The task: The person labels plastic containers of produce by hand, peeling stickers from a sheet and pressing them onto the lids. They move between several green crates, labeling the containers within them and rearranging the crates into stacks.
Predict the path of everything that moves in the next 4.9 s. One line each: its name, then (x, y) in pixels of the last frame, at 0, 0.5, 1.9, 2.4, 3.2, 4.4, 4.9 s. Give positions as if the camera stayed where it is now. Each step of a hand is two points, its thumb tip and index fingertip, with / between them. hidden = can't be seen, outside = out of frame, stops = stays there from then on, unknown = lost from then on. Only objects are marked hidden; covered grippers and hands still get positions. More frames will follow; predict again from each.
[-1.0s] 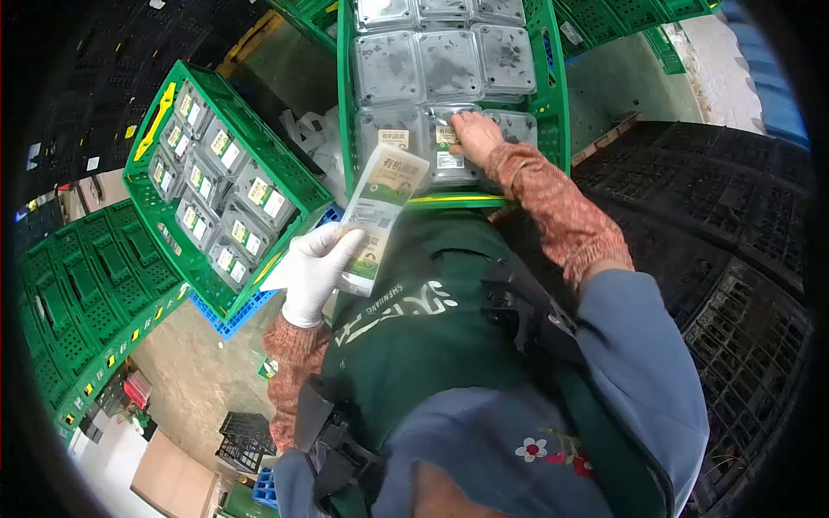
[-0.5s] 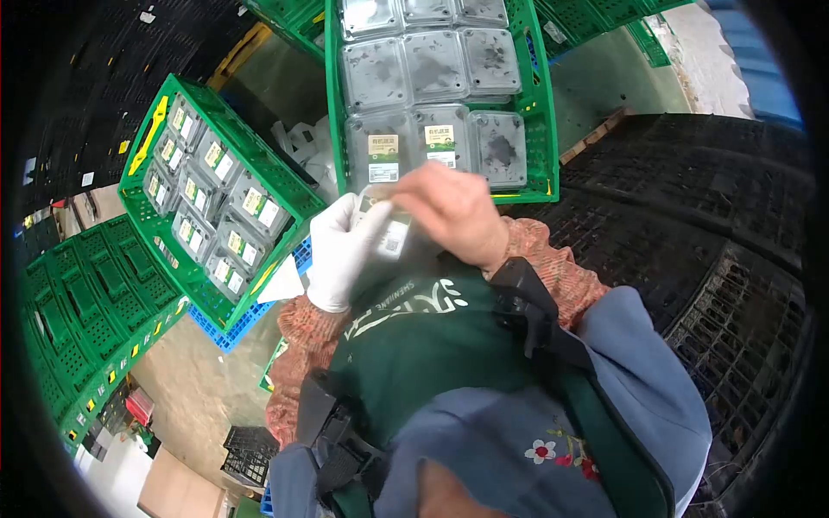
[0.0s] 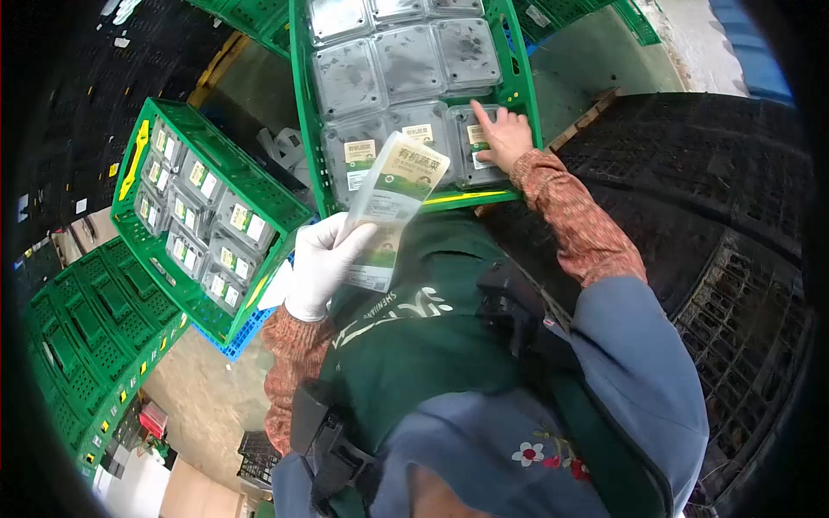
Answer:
strip of label stickers: (391, 210) (376, 191) (382, 151) (356, 168) (320, 148) (318, 92) (353, 91)
produce label sticker: (404, 183) (381, 188) (465, 49) stops
produce label sticker: hidden hidden (397, 140) (372, 173) (345, 74) stops
produce label sticker: hidden hidden hidden hidden (330, 146) (330, 0) (330, 0)
produce label sticker: hidden hidden hidden hidden hidden (303, 31) outside
left hand: (370, 229)/(375, 223) (371, 174)/(372, 171) (370, 177)/(374, 171) (349, 156)/(351, 165) (320, 161)/(321, 153) (320, 78)/(325, 83) (349, 99)/(351, 100)
right hand: (484, 147)/(484, 106) (398, 157)/(402, 144) (406, 65)/(400, 39) (367, 127)/(365, 119) (330, 113)/(314, 99) (333, 37)/(332, 37) outside

